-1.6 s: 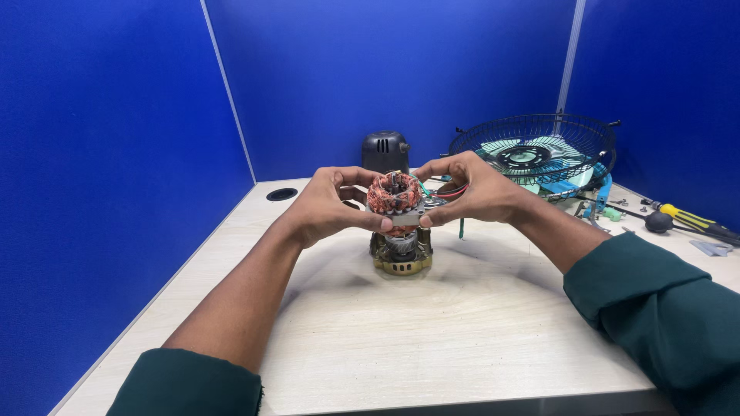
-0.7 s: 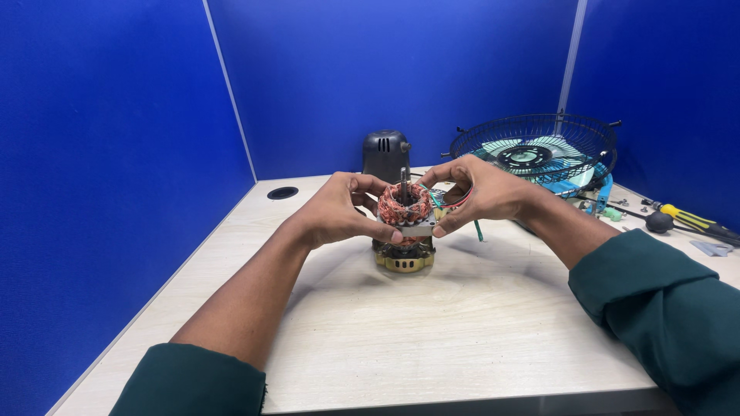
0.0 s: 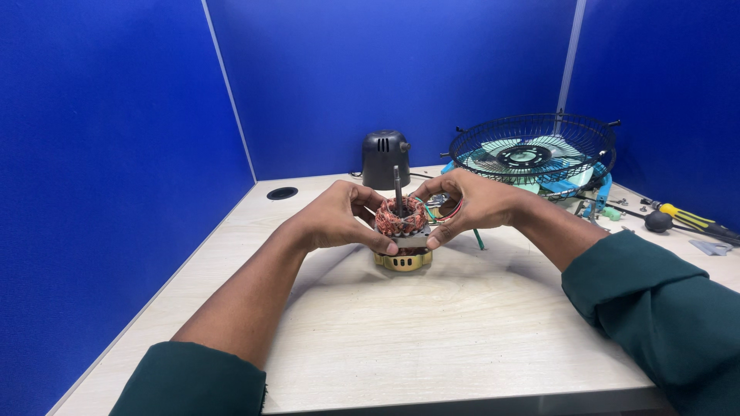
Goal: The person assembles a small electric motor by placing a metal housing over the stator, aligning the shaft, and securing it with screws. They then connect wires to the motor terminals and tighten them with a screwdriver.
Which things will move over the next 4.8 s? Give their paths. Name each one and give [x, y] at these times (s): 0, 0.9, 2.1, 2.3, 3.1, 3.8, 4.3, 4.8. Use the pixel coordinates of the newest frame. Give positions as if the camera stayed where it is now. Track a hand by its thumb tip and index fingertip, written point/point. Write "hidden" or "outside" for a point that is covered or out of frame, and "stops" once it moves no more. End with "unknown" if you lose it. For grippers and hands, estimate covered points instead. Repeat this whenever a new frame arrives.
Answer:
left hand: [388, 252]/[389, 215] [381, 246]/[389, 213] [387, 273]/[400, 229] [391, 259]/[393, 229] [378, 268]/[395, 234] [388, 275]/[398, 244] [386, 277]/[399, 240] [395, 272]/[401, 231]
right hand: [432, 247]/[415, 209] [436, 246]/[420, 216] [441, 250]/[421, 217] [439, 246]/[421, 216] [437, 257]/[420, 226] [443, 256]/[421, 219] [475, 214]/[416, 195] [434, 215]/[439, 197]

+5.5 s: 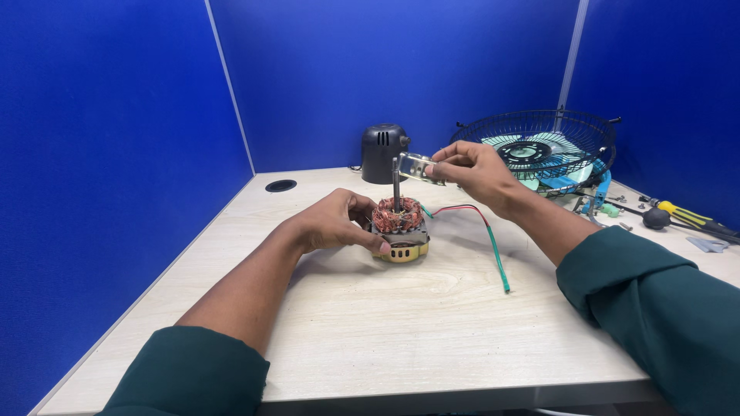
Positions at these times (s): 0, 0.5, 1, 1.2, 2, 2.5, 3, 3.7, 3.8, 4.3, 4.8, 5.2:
vented metal motor end cap: [421, 169] [409, 141] [389, 161] [390, 166] [396, 210] stops
left hand: [382, 255]/[384, 227] [380, 252]/[381, 220] [381, 253]/[380, 219] [380, 253]/[381, 222] [379, 257]/[386, 211] [377, 251]/[392, 209] [379, 261]/[390, 210] [391, 260]/[386, 195] [391, 260]/[385, 195] [397, 261]/[389, 187] [392, 263]/[393, 193] [400, 240]/[395, 198]
right hand: [430, 173]/[431, 165] [423, 146]/[423, 136] [403, 169]/[403, 145] [404, 174]/[402, 150] [416, 223]/[404, 187] [422, 230]/[403, 190] [424, 232]/[401, 190] [403, 212]/[400, 188] [405, 216]/[399, 188] [401, 220]/[404, 191] [404, 223]/[399, 192] [405, 202]/[401, 185]

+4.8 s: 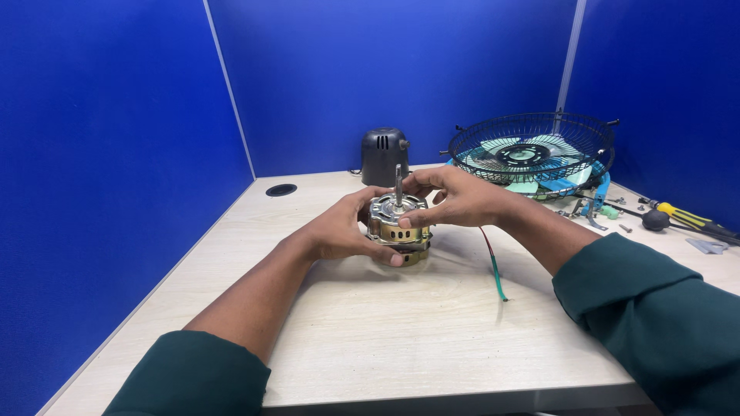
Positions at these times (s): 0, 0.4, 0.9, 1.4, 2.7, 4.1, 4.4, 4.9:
copper-wound stator with wires: [400, 243] [400, 239] [399, 237] [401, 231] [391, 217] [404, 215] [404, 217] [392, 216]
brass motor housing with rotor shaft: [405, 257] [400, 253] [403, 251] [401, 241] [377, 211] [388, 215] [387, 217] [377, 218]
vented metal motor end cap: [399, 220] [397, 215] [398, 214] [406, 212] [409, 221] [420, 215] [420, 217] [408, 217]
left hand: [393, 266]/[393, 196] [401, 243]/[395, 201] [396, 262]/[390, 191] [402, 255]/[401, 191] [402, 243]/[375, 196] [405, 243]/[395, 197] [406, 246]/[394, 201] [402, 247]/[386, 200]
right hand: [404, 226]/[400, 195] [406, 205]/[401, 188] [410, 207]/[404, 192] [418, 187]/[418, 219] [420, 217]/[411, 177] [436, 227]/[421, 191] [433, 230]/[418, 195] [416, 226]/[405, 196]

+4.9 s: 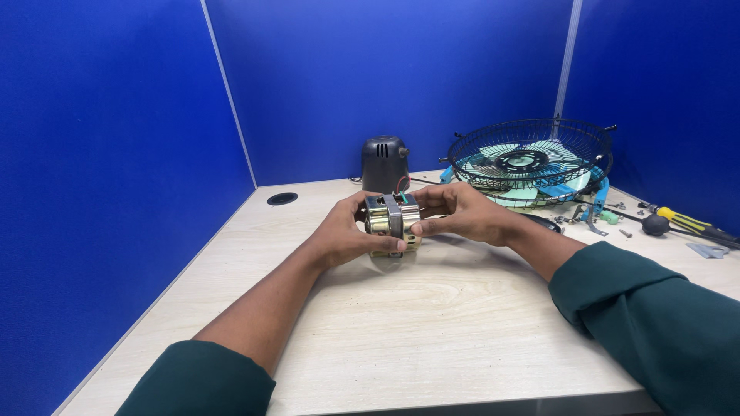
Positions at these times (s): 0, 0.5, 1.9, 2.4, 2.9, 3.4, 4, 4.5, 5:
black-handled screwdriver: [535, 221] [535, 221] [535, 221] [535, 221] [535, 221] [475, 208] [439, 211] [441, 207] [469, 209]
small metal screw: hidden hidden [545, 233] [550, 237] [554, 241] [505, 230] [453, 213] [448, 215] [461, 215]
left hand: [403, 252]/[387, 205] [406, 248]/[387, 202] [398, 240]/[384, 197] [397, 240]/[384, 197] [397, 240]/[385, 197] [400, 241]/[371, 180] [399, 233]/[385, 192] stops
right hand: [417, 232]/[406, 201] [429, 214]/[425, 199] [552, 234]/[537, 222] [546, 231]/[537, 226] [560, 238]/[551, 233] [519, 233]/[512, 226] [453, 207]/[451, 202] [446, 208]/[444, 207] [460, 208]/[458, 207]

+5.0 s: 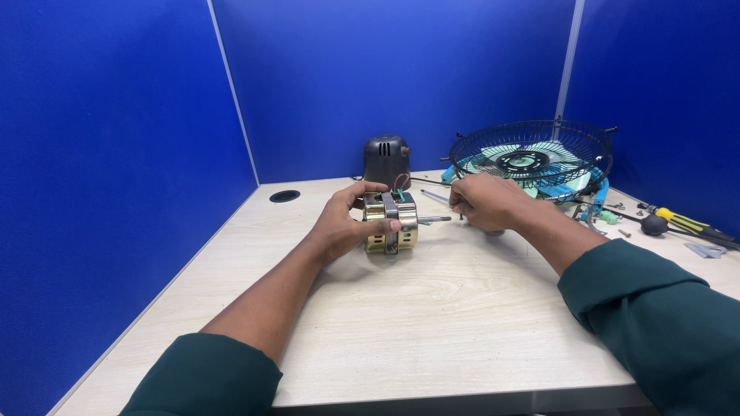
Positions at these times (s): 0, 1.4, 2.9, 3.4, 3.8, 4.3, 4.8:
small metal screw: [461, 215] [404, 183] [388, 197] [391, 196] [386, 199] [402, 189] [405, 185]
small metal nut: hidden hidden [538, 226] [542, 224] [521, 214] [411, 188] [405, 186]
left hand: [400, 230]/[387, 191] [389, 198]/[385, 202] [389, 205]/[387, 191] [392, 205]/[389, 192] [384, 214]/[389, 189] [401, 195]/[395, 191] [407, 195]/[402, 195]
right hand: [460, 207]/[458, 207] [406, 192]/[402, 186] [563, 221]/[550, 216] [551, 225]/[543, 223] [534, 217]/[530, 212] [416, 192]/[417, 189] [413, 186]/[410, 188]

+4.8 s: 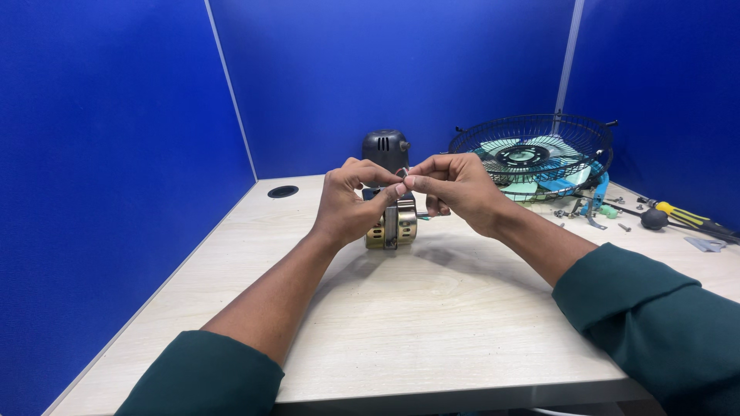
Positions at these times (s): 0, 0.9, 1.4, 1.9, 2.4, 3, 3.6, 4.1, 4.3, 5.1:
small metal screw: [404, 180] [405, 193] [406, 181] [406, 186] [396, 184] [413, 184] [402, 203] stops
small metal nut: [404, 181] [385, 200] [381, 191] [381, 184] [391, 181] [383, 186] [380, 205] stops
left hand: [405, 190]/[400, 191] [389, 207]/[383, 201] [385, 197]/[378, 196] [379, 186]/[378, 186] [392, 184]/[389, 180] [383, 193]/[380, 190] [382, 215]/[381, 206] [386, 220]/[384, 209] [385, 220]/[383, 208] [385, 220]/[378, 213]
right hand: [411, 182]/[408, 183] [413, 199]/[414, 197] [416, 186]/[403, 182] [408, 192]/[412, 190] [400, 191]/[403, 189] [423, 183]/[414, 181] [411, 205]/[407, 195] [406, 209]/[396, 192] [404, 207]/[397, 192] [406, 209]/[401, 201]

